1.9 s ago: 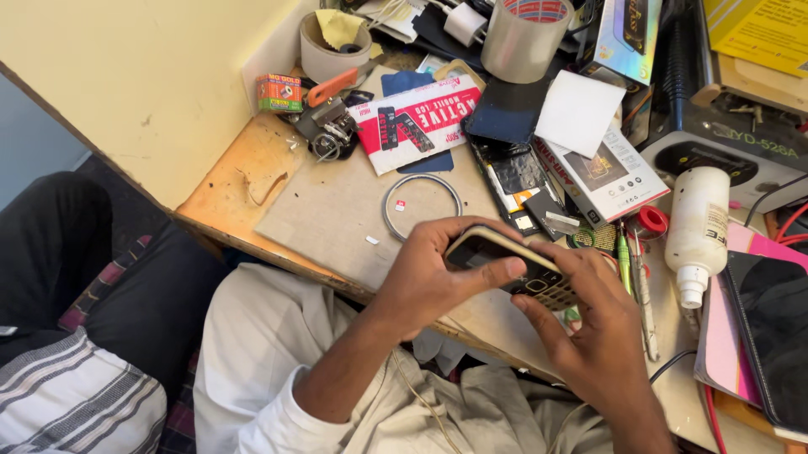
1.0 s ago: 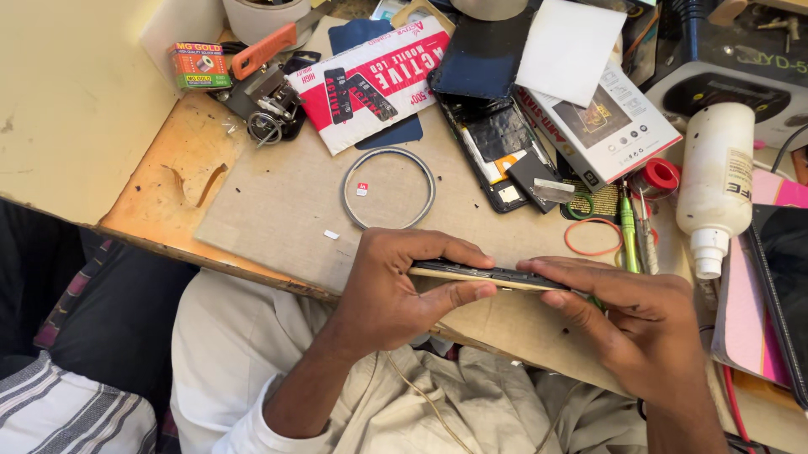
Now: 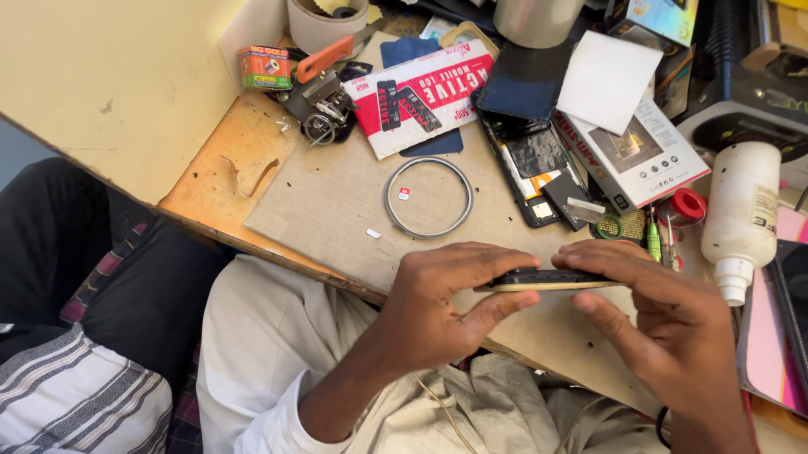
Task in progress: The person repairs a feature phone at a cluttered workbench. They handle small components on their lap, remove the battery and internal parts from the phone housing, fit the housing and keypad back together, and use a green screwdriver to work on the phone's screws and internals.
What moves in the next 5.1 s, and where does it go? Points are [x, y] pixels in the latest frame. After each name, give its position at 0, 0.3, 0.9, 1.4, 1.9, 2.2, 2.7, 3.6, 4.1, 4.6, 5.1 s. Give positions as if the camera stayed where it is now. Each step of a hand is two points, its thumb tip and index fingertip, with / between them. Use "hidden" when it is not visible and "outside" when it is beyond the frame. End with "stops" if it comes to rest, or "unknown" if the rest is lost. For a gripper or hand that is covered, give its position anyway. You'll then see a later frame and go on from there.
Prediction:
black and gold feature phone: [549, 279] [554, 338] [514, 273] [520, 255] [509, 261] [544, 272] [584, 325] [553, 320] [531, 296] [531, 294] [536, 292]
left hand: [535, 303]/[535, 262] [608, 386]/[628, 316] [541, 257]/[543, 242] [522, 260]/[513, 202] [506, 248]/[501, 212] [512, 294]/[521, 208] [571, 355]/[574, 307] [538, 346]/[549, 303] [492, 320]/[487, 287] [503, 323]/[495, 293] [504, 319]/[496, 290]
right hand: [581, 306]/[576, 268] [600, 330]/[594, 282] [521, 327]/[546, 265] [532, 335]/[551, 246] [537, 342]/[533, 259] [568, 334]/[559, 252] [593, 342]/[605, 309] [561, 338]/[576, 306] [574, 310]/[574, 271] [575, 311]/[563, 278] [567, 307]/[566, 266]

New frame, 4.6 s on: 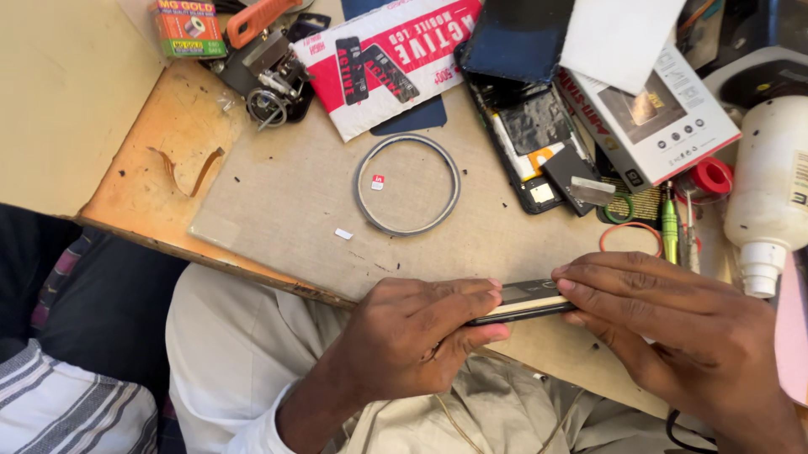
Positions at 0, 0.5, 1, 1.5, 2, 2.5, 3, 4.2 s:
black and gold feature phone: [530, 301] [537, 301] [535, 300] [523, 302] [544, 310] [566, 278] [527, 295] [539, 295]
left hand: [498, 335]/[489, 304] [500, 332]/[490, 302] [495, 332]/[487, 304] [498, 332]/[487, 301] [508, 339]/[510, 298] [523, 295]/[523, 228] [482, 295]/[485, 265] [496, 300]/[510, 264]
right hand: [580, 317]/[568, 283] [572, 316]/[572, 271] [592, 304]/[587, 275] [561, 314]/[553, 279] [595, 328]/[607, 291] [581, 301]/[594, 263] [586, 333]/[593, 291] [571, 326]/[585, 279]

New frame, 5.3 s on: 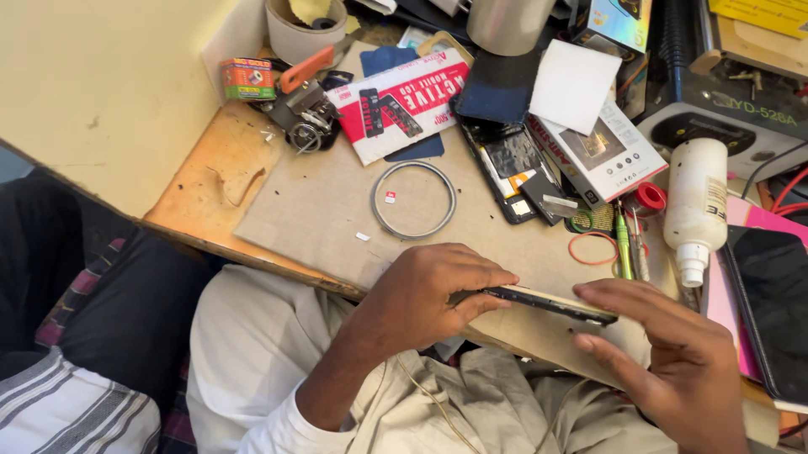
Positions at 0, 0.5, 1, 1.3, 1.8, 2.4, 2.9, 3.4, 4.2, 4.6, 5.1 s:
black and gold feature phone: [537, 303] [544, 298] [554, 308] [574, 311] [529, 307] [509, 320] [473, 249] [297, 249] [323, 251] [338, 248] [363, 259]
black phone battery: [545, 197] [545, 197] [545, 197] [545, 197] [545, 197] [545, 197] [545, 197] [544, 188] hidden hidden [476, 201]
small silvery strip: [559, 206] [559, 206] [559, 206] [559, 206] [559, 206] [559, 206] [559, 206] [553, 194] hidden hidden [468, 209]
red and white memory card: [390, 197] [390, 197] [390, 197] [390, 197] [390, 197] [390, 197] [390, 197] [390, 197] [395, 195] [401, 200] [408, 207]
left hand: [506, 313]/[511, 282] [501, 308]/[507, 278] [536, 330]/[538, 290] [559, 334]/[560, 299] [505, 326]/[511, 295] [483, 331]/[495, 307] [445, 244]/[420, 174] [244, 197]/[283, 169] [232, 201]/[315, 174] [255, 198]/[335, 176] [279, 205]/[373, 189]
right hand: [588, 340]/[592, 297] [565, 314]/[571, 282] [563, 331]/[574, 292] [588, 326]/[599, 292] [562, 335]/[571, 307] [508, 339]/[524, 324] [469, 285]/[493, 238] [537, 208]/[547, 164] [409, 203]/[404, 186] [420, 196]/[421, 181] [374, 302]/[361, 279]

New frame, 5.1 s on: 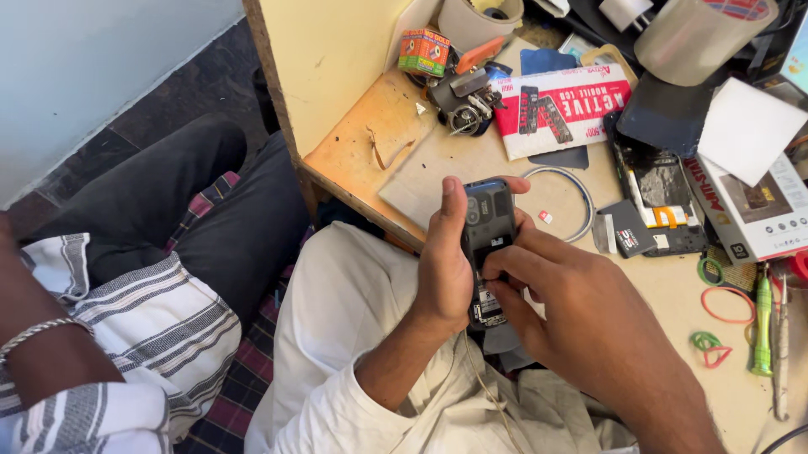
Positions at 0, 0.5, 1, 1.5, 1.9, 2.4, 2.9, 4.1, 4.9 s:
black and gold feature phone: [490, 252] [473, 250] [372, 215] [410, 231] [566, 263] [606, 293] [610, 291] stops
black phone battery: [627, 227] [627, 227] [617, 227] [704, 243] [705, 229] stops
green screwdriver: [763, 320] [763, 320] [763, 320] [763, 320] [763, 320] [772, 316] outside [751, 345] [729, 248]
left hand: [437, 180]/[519, 187] [419, 182]/[498, 183] [284, 174]/[369, 143] [337, 185]/[420, 167] [540, 256]/[548, 208] [603, 328]/[580, 262] [589, 242]/[592, 240] [640, 290]/[640, 271] [600, 282]/[589, 271]
right hand: [500, 297]/[492, 272] [527, 288]/[522, 261] [633, 271]/[635, 254] [681, 277]/[697, 208] [770, 325]/[783, 315] [762, 349]/[776, 358] outside [794, 379]/[765, 372] [721, 281]/[741, 249]

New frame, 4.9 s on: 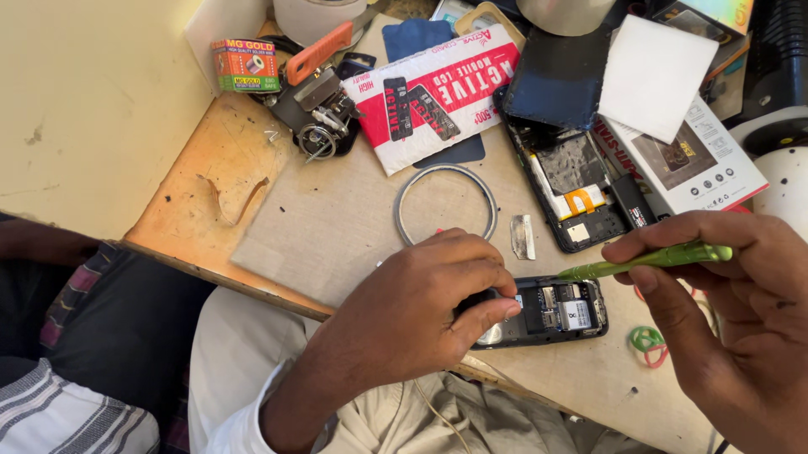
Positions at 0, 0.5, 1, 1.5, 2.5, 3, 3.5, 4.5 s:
black and gold feature phone: [537, 311] [540, 312] [533, 311] [534, 311] [535, 313] [547, 325] stops
green screwdriver: [644, 262] [592, 271] [602, 271] [600, 269] [601, 274] outside outside outside
left hand: [515, 314]/[503, 299] [518, 370]/[523, 302] [521, 368]/[523, 318] [521, 367]/[524, 315] [521, 369]/[523, 318] [540, 278]/[530, 249] [524, 216]/[529, 210] [590, 317]/[586, 260]
right hand: [652, 278]/[667, 238] [566, 289]/[610, 240] [560, 273]/[623, 237] [563, 261]/[637, 232] [565, 275]/[620, 233] [764, 223]/outside [758, 297]/outside [764, 359]/[764, 335]

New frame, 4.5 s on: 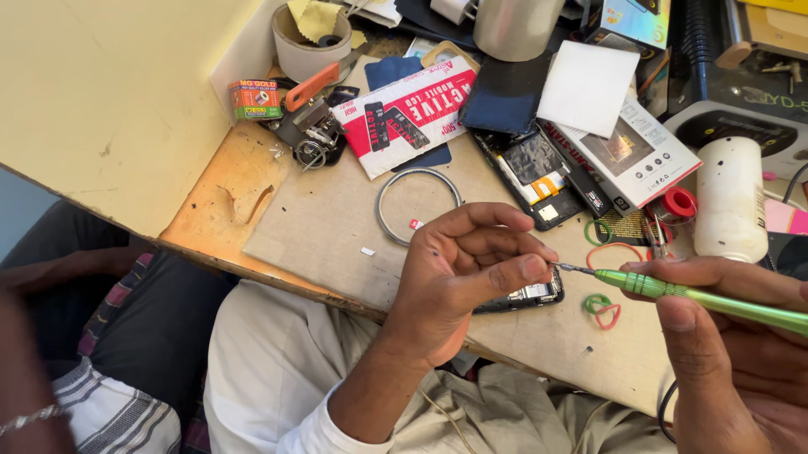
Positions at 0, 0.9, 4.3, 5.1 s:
black and gold feature phone: [511, 293] [511, 293] [511, 293] [504, 277]
green screwdriver: [688, 295] [691, 303] hidden [616, 289]
left hand: [532, 269]/[528, 226] [537, 272]/[531, 242] [625, 423]/[696, 278] [488, 323]/[488, 224]
right hand: [668, 287]/[673, 272] [668, 294]/[676, 277] [580, 306]/[603, 273] [572, 290]/[602, 273]

